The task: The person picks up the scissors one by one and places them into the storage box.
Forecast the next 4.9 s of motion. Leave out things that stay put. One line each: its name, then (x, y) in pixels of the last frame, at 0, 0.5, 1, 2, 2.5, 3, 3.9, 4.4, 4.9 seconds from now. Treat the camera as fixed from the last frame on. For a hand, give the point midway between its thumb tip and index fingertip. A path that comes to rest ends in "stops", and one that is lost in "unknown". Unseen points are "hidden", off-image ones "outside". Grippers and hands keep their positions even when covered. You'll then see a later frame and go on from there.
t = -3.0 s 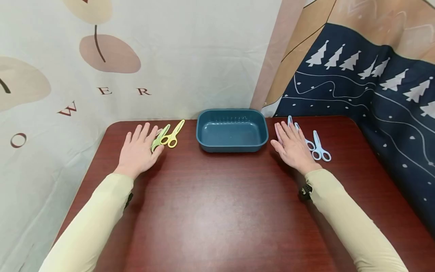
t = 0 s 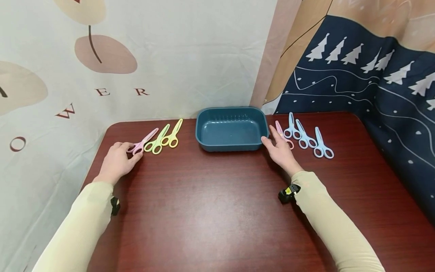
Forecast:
pink scissors: (143, 141) (139, 142) (142, 144) (143, 143) (147, 137) (159, 132) (183, 128) (191, 127) (197, 124)
left hand: (130, 150) (126, 153) (128, 152) (128, 141) (135, 135) (148, 130) (174, 130) (182, 129) (188, 127)

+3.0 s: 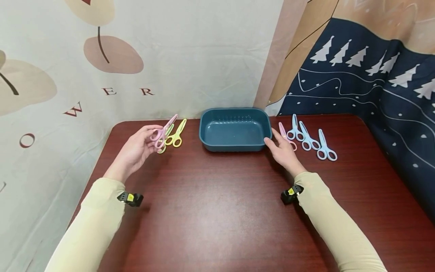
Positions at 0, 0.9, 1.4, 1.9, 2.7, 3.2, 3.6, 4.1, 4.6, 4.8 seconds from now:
pink scissors: (164, 131) (187, 128) (195, 126) (201, 124) (212, 121) (217, 122) (220, 125) (222, 131) (222, 137) (224, 138)
left hand: (153, 130) (178, 129) (186, 129) (192, 126) (202, 125) (206, 125) (209, 129) (212, 133) stops

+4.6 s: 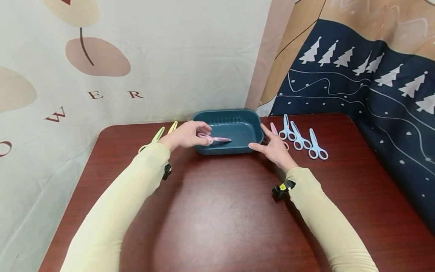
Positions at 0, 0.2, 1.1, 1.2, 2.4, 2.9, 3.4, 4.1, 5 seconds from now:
left hand: (205, 137) (205, 138) (205, 136) (204, 134) (180, 129) (169, 131) (159, 135) (149, 141) (147, 148)

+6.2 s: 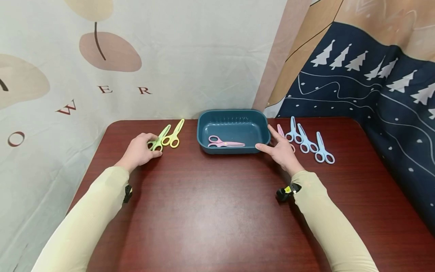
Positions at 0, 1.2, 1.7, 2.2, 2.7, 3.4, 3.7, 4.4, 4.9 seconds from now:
light green scissors: (160, 139) (166, 129) (173, 127) (185, 125) (196, 123) (209, 121) (213, 121) (220, 122) (225, 123)
left hand: (153, 146) (160, 135) (167, 129) (176, 126) (186, 124) (198, 122) (202, 122) (210, 122) (217, 123)

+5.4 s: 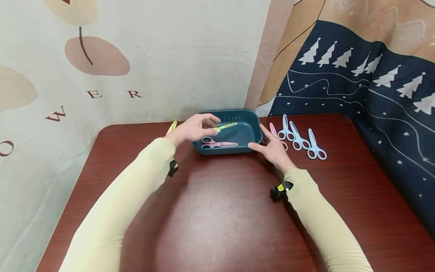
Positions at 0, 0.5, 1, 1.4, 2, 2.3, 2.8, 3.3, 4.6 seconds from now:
light green scissors: (220, 128) (223, 135) (223, 140) stops
left hand: (212, 127) (216, 133) (217, 138) (216, 141) (215, 142) (215, 142) (212, 139) (201, 130) (166, 132)

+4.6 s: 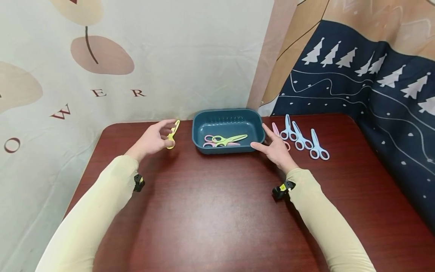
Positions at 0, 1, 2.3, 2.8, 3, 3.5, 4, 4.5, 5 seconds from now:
left hand: (169, 131) (163, 140) (163, 146) (165, 149) (164, 150) (161, 148) (157, 139) (154, 136) (153, 136)

